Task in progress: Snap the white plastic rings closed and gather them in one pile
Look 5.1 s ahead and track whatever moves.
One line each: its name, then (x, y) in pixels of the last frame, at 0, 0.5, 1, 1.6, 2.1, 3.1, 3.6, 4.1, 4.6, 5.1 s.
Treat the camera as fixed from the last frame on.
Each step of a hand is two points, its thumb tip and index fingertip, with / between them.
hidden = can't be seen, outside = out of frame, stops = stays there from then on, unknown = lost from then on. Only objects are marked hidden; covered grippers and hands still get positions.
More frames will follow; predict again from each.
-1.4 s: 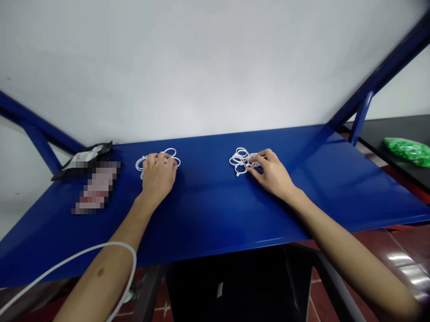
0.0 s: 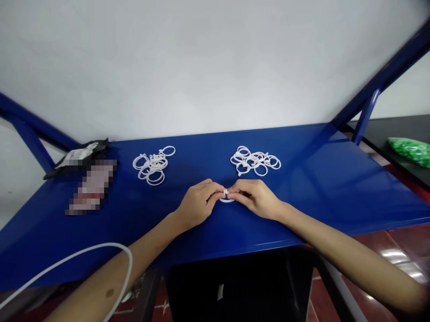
white plastic snap ring: (226, 197) (244, 173) (270, 163) hidden hidden hidden hidden hidden hidden hidden
white plastic snap ring: (169, 150) (169, 150) (182, 161) (231, 190) (232, 197) (229, 196) (271, 159) hidden hidden hidden
white plastic snap ring: hidden hidden hidden hidden hidden hidden hidden (198, 167) (200, 169) (224, 188)
left hand: (223, 190)/(225, 193) (207, 170)/(207, 160) (189, 161)/(189, 161) (228, 201)/(231, 205) (229, 199)/(224, 195) (228, 197)/(224, 200) (173, 163)/(172, 160) (198, 174)/(208, 173) (203, 176)/(210, 176) (231, 208)/(237, 212)
right hand: (229, 196)/(229, 198) (242, 174)/(241, 173) (260, 157)/(263, 163) (233, 185)/(233, 186) (230, 191)/(232, 192) (229, 201)/(223, 200) (263, 160)/(260, 155) (248, 169)/(245, 168) (234, 189)/(231, 187) (230, 187)/(232, 193)

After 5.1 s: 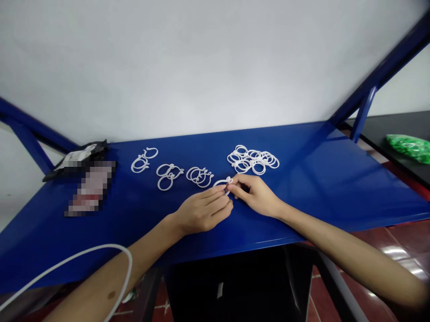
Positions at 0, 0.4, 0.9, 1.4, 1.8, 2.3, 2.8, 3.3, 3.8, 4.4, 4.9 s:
white plastic snap ring: (222, 187) (225, 189) (224, 194) (225, 197) (247, 161) hidden hidden hidden hidden hidden hidden
white plastic snap ring: (198, 176) (198, 176) (198, 176) (198, 176) (198, 176) (194, 172) (223, 189) (226, 199) (251, 164) hidden hidden
white plastic snap ring: (204, 181) (204, 181) (204, 181) (204, 181) (204, 181) (204, 181) (204, 181) (204, 181) (205, 181) (217, 182) (226, 194)
white plastic snap ring: (193, 174) (193, 174) (193, 174) (193, 174) (193, 174) (193, 174) (193, 174) (193, 174) (200, 176) (207, 179) (207, 179)
left hand: (229, 207)/(235, 211) (221, 188)/(223, 186) (221, 190)/(224, 189) (222, 194)/(222, 204) (195, 169)/(199, 163) (194, 168)/(194, 167) (222, 188)/(221, 187) (222, 197)/(227, 203) (216, 185)/(209, 178) (217, 187)/(219, 187) (221, 190)/(224, 191)
right hand: (228, 186)/(230, 192) (229, 193)/(229, 192) (228, 194)/(225, 194) (228, 200)/(228, 203) (243, 162)/(242, 162) (241, 167)/(240, 166) (226, 190)/(226, 190) (229, 202)/(226, 205) (246, 165)/(245, 165) (231, 187)/(226, 179) (228, 192)/(227, 195)

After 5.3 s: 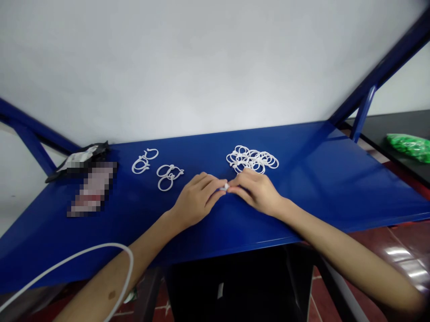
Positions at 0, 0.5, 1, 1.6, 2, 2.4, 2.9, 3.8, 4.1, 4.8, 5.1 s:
white plastic snap ring: (226, 188) (253, 162) hidden hidden hidden hidden hidden hidden hidden hidden hidden
white plastic snap ring: (208, 181) (208, 182) (222, 187) (223, 197) (248, 162) hidden hidden hidden hidden hidden hidden
white plastic snap ring: (174, 173) (174, 173) (174, 173) (174, 173) (184, 176) (196, 180) (212, 185) (222, 181) (226, 186) (229, 192) (221, 187)
white plastic snap ring: hidden hidden hidden hidden hidden hidden hidden (212, 179) (207, 181) (193, 165) (193, 165)
white plastic snap ring: hidden hidden hidden hidden hidden hidden hidden (214, 187) (201, 184) (179, 186) (179, 186)
left hand: (221, 189)/(226, 185) (213, 187)/(212, 188) (218, 188)/(219, 184) (221, 197)/(223, 202) (193, 171)/(190, 165) (188, 172)/(190, 172) (213, 187)/(217, 185) (210, 178)/(209, 173) (210, 181)/(211, 176) (222, 188)/(223, 190) (216, 183)/(217, 182)
right hand: (231, 189)/(229, 188) (247, 161)/(246, 159) (228, 189)/(227, 188) (224, 201)/(226, 205) (241, 164)/(238, 163) (244, 164)/(242, 163) (224, 192)/(218, 183) (227, 186)/(228, 188) (227, 185)/(229, 184) (231, 187)/(232, 190) (233, 181)/(225, 181)

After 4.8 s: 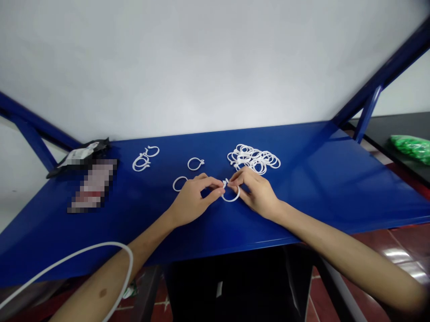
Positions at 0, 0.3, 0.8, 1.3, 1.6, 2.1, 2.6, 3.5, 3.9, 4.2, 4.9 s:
white plastic snap ring: (230, 191) (222, 186) (221, 188) (225, 195) (242, 166) hidden hidden hidden hidden hidden hidden
white plastic snap ring: (195, 164) (195, 164) (195, 164) (195, 164) (195, 164) (207, 171) (223, 190) (243, 161) hidden hidden hidden
white plastic snap ring: (180, 184) (180, 184) (180, 184) (180, 184) (180, 184) (180, 184) (180, 184) (193, 184) (198, 184) (221, 190) (228, 193)
left hand: (223, 187)/(224, 189) (217, 181)/(218, 180) (220, 183)/(223, 179) (224, 194)/(229, 200) (210, 174)/(212, 165) (207, 176)/(208, 179) (221, 186)/(221, 189) (210, 177)/(206, 169) (203, 186)/(206, 183) (221, 195)/(224, 192) (230, 200)/(225, 198)
right hand: (232, 186)/(234, 190) (235, 180)/(226, 180) (225, 187)/(226, 186) (227, 198)/(227, 200) (240, 169)/(240, 168) (248, 164)/(245, 162) (228, 191)/(227, 191) (243, 165)/(238, 164) (247, 159)/(244, 156) (228, 192)/(221, 187) (230, 184)/(223, 185)

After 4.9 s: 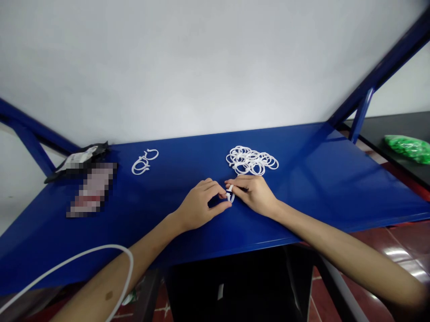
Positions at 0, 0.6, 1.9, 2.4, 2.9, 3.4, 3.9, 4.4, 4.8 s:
white plastic snap ring: (228, 194) (224, 195) (230, 202) (259, 153) hidden hidden hidden hidden hidden
white plastic snap ring: (152, 155) (152, 155) (152, 155) (150, 154) (183, 165) (223, 189) (223, 186) (223, 193) (224, 193)
left hand: (230, 202)/(224, 200) (218, 188)/(220, 192) (220, 192)/(221, 194) (174, 159)/(169, 151) (187, 165)/(190, 163) (229, 202)/(230, 205) (221, 187)/(224, 184) (222, 194)/(223, 197) (222, 193)/(225, 195)
right hand: (229, 186)/(222, 186) (225, 195)/(221, 195) (225, 200)/(223, 198) (258, 150)/(256, 152) (256, 155)/(252, 153) (229, 185)/(229, 189) (228, 189)/(228, 193) (225, 195)/(231, 201) (224, 194)/(231, 200)

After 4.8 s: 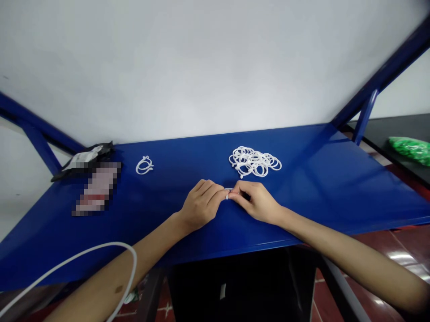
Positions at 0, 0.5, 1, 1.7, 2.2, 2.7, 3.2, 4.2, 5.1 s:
white plastic snap ring: (228, 193) (258, 152) hidden hidden hidden hidden hidden hidden hidden
white plastic snap ring: (146, 165) hidden hidden (224, 188) (229, 196) (253, 160) hidden hidden hidden
white plastic snap ring: (142, 167) (142, 167) (142, 167) (142, 167) (142, 167) (164, 165) (179, 164) (227, 195) (240, 174)
left hand: (225, 194)/(228, 196) (170, 159)/(160, 157) (170, 164)/(169, 161) (221, 185)/(219, 182) (225, 195)/(227, 197) (176, 157)/(169, 148) (180, 166)/(181, 161) (224, 191)/(225, 194) (215, 181)/(221, 168)
right hand: (228, 195)/(234, 200) (254, 157)/(252, 156) (253, 161)/(250, 157) (230, 189)/(229, 187) (231, 196)/(231, 199) (247, 163)/(244, 163) (249, 164)/(246, 162) (229, 194)/(230, 199) (239, 176)/(238, 176)

